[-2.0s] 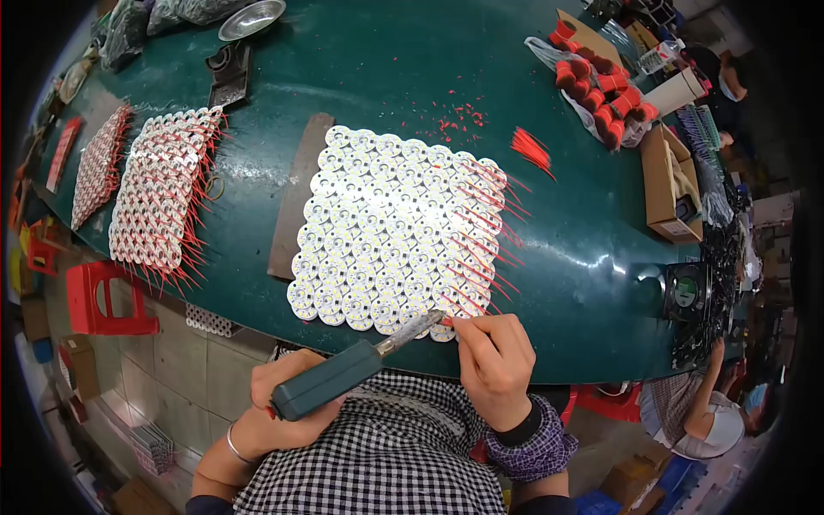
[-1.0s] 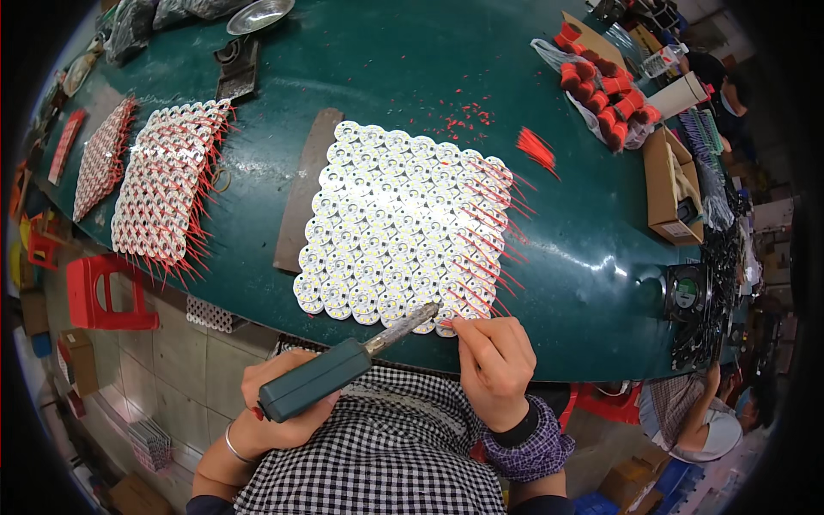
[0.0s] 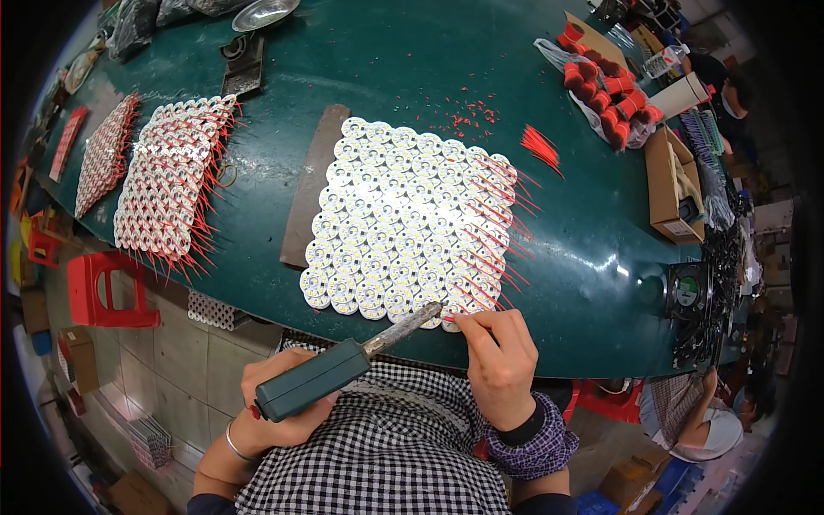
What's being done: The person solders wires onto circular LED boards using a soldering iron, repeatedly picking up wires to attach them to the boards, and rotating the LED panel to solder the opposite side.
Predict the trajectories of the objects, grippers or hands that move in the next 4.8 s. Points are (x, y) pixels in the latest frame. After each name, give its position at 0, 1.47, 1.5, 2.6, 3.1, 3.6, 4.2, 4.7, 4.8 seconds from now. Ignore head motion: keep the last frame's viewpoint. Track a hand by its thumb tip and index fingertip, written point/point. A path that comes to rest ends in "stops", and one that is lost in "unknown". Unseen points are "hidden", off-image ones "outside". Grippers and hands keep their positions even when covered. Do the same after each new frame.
dark green soldering gun: (332, 368) (327, 361) (328, 361) (318, 366) (325, 366) (311, 370) (325, 342) stops
small bunch of red wires: (452, 318) (440, 310) (439, 310) (433, 305) (429, 312) (431, 300) (434, 285) stops
left hand: (334, 394)/(327, 374) (326, 385)/(318, 360) (326, 384)/(318, 359) (321, 390)/(312, 367) (321, 393)/(314, 372) (317, 395)/(311, 374) (325, 370)/(318, 349) stops
right hand: (472, 337)/(465, 317) (458, 326)/(451, 308) (457, 325)/(451, 307) (454, 325)/(447, 307) (446, 327)/(437, 315) unknown

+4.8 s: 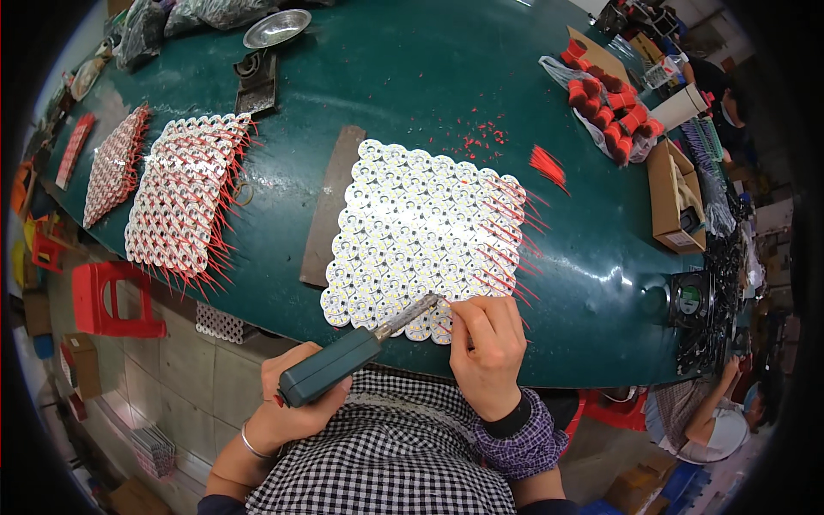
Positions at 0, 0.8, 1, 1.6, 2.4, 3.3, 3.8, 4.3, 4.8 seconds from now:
dark green soldering gun: (348, 354) (345, 351) (345, 353) (326, 339) (279, 292) (261, 280) (274, 282) (240, 300) (255, 251)
left hand: (347, 383)/(339, 369) (348, 378)/(344, 363) (348, 380)/(342, 369) (341, 378)/(332, 351) (297, 330)/(279, 292) (281, 316)/(260, 280) (295, 326)/(277, 294) (269, 331)/(243, 302) (270, 288)/(250, 246)
right hand: (460, 317)/(459, 306) (458, 317)/(459, 308) (458, 318)/(458, 311) (457, 316)/(458, 307) (551, 192)/(552, 187) (540, 160)/(547, 152) (541, 169)/(547, 167) (540, 167)/(546, 166) (551, 170)/(552, 168)

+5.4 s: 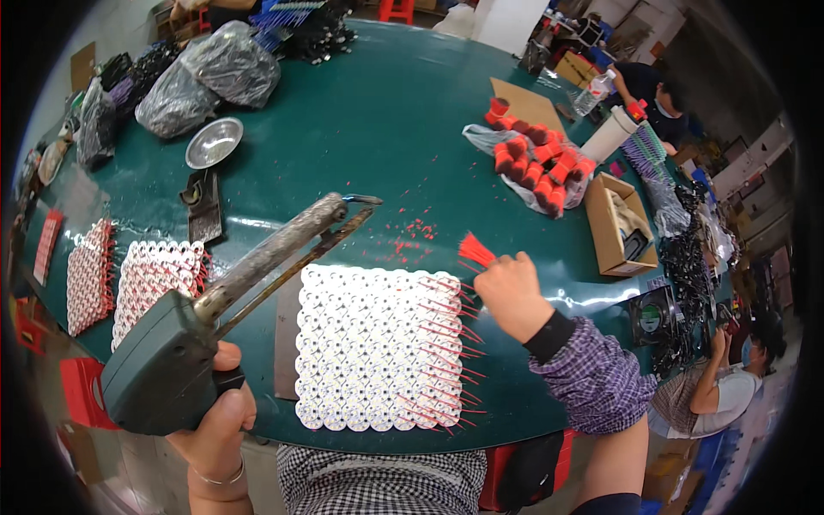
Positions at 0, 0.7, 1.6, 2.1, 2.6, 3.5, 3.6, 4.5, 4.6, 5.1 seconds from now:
dark green soldering gun: (193, 335) (319, 316) (342, 324) (333, 327) (341, 324) (328, 325) (325, 327) (335, 331) (335, 332) (306, 330)
small bunch of red wires: (472, 269) (408, 284) (407, 286) (408, 285) (407, 285) (409, 285) (407, 285) (400, 290) stops
left hand: (225, 392)/(210, 338) (325, 353)/(313, 336) (339, 351)/(327, 348) (333, 353)/(322, 351) (340, 353)/(331, 345) (330, 354)/(325, 344) (328, 356)/(322, 345) (333, 360)/(324, 353) (332, 361)/(325, 354) (318, 366)/(307, 351)
right hand: (492, 290)/(492, 293) (424, 295)/(414, 281) (421, 300)/(414, 282) (423, 301)/(416, 282) (422, 301)/(415, 281) (421, 298)/(416, 280) (420, 296)/(416, 280) (414, 303)/(407, 285) stops

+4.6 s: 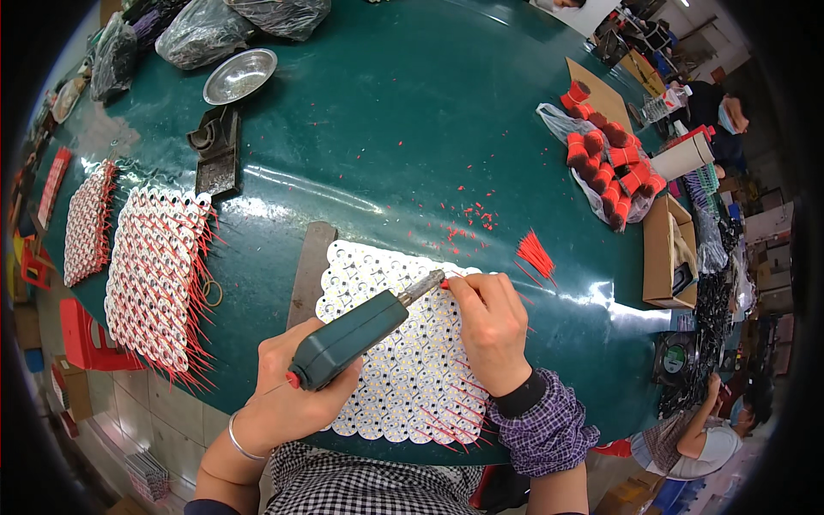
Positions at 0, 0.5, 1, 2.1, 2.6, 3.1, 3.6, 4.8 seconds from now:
dark green soldering gun: (364, 328) (330, 325) (363, 324) (341, 343) (364, 346) (344, 349) (350, 353) (343, 369)
small bunch of red wires: (447, 285) (452, 289) (448, 286) (453, 301) (450, 300) (451, 301) (442, 308) (447, 324)
left hand: (356, 363)/(349, 354) (340, 372)/(328, 351) (361, 362)/(356, 347) (353, 388)/(342, 359) (361, 380)/(356, 368) (351, 386)/(344, 372) (350, 387)/(342, 376) (347, 405)/(339, 394)
right hand: (461, 302)/(457, 280) (466, 306)/(465, 287) (461, 302)/(460, 284) (467, 317)/(464, 304) (467, 315)/(462, 300) (466, 316)/(462, 300) (459, 322)/(454, 310) (465, 339)/(459, 327)

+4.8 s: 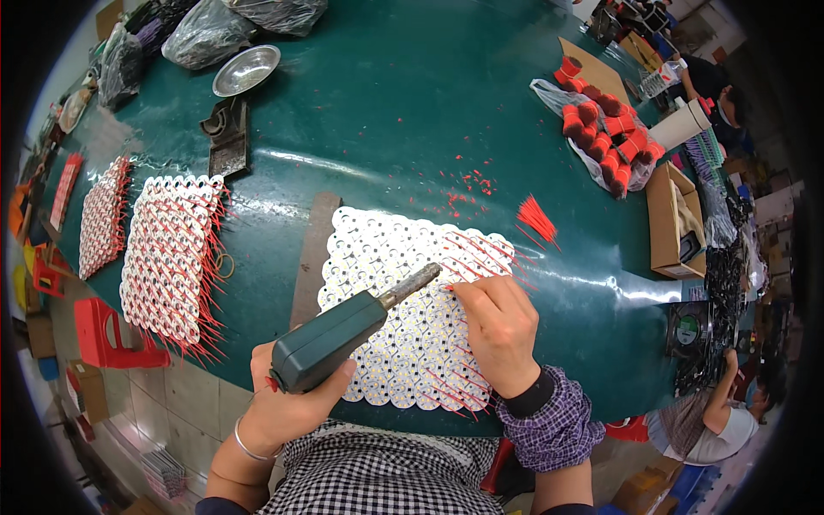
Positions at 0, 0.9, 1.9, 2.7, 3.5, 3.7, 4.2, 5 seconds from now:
dark green soldering gun: (348, 328) (333, 339) (354, 345) (341, 356) (359, 365) (341, 369) (359, 362) (343, 369)
small bunch of red wires: (451, 287) (449, 290) (441, 299) (449, 309) (447, 312) (448, 312) (447, 312) (444, 317)
left hand: (352, 365)/(344, 354) (342, 370)/(333, 356) (351, 374)/(345, 366) (341, 387)/(337, 367) (358, 396)/(351, 383) (348, 397)/(343, 383) (359, 389)/(351, 383) (348, 400)/(341, 381)
right hand: (470, 302)/(463, 289) (468, 303)/(462, 289) (463, 312)/(454, 297) (467, 320)/(461, 313) (468, 326)/(460, 313) (465, 323)/(459, 314) (468, 326)/(460, 313) (461, 330)/(454, 319)

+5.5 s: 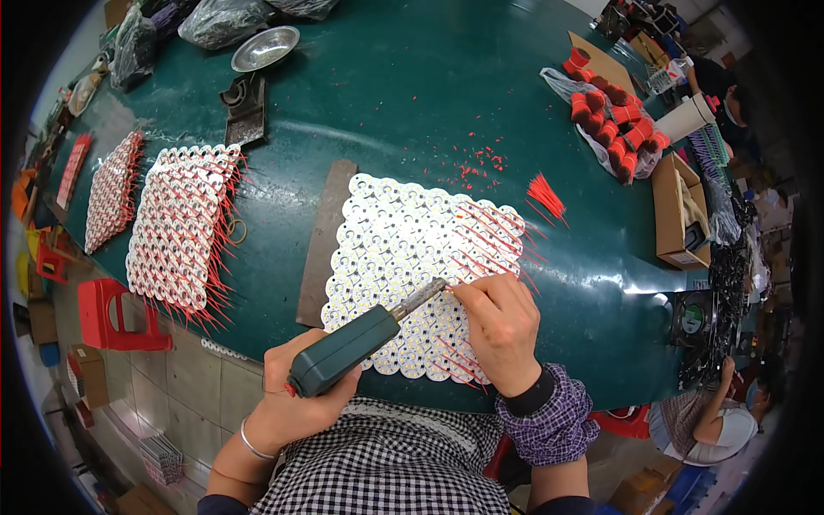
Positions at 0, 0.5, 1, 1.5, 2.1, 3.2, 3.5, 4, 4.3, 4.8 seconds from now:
dark green soldering gun: (360, 340) (344, 344) (348, 377) (356, 380) (297, 334) (287, 297) (281, 299) (284, 306) (297, 313) (353, 352)
small bunch of red wires: (452, 288) (450, 288) (455, 332) (453, 331) hidden hidden hidden hidden hidden hidden
small bunch of red wires: hidden hidden hidden hidden hidden hidden hidden (555, 221) (498, 280) (454, 313)
left hand: (358, 367)/(353, 354) (350, 374)/(346, 355) (347, 403)/(346, 384) (351, 406)/(348, 393) (306, 393)/(295, 342) (289, 348)/(268, 290) (286, 349)/(266, 293) (293, 364)/(280, 305) (302, 367)/(300, 324) (354, 385)/(350, 362)
right hand: (468, 299)/(461, 293) (470, 301)/(463, 290) (469, 346)/(464, 334) (465, 344)/(463, 336) (490, 329)/(489, 325) (545, 195)/(544, 191) (550, 191)/(548, 188) (560, 253)/(559, 257) (519, 296)/(509, 280) (473, 329)/(467, 311)

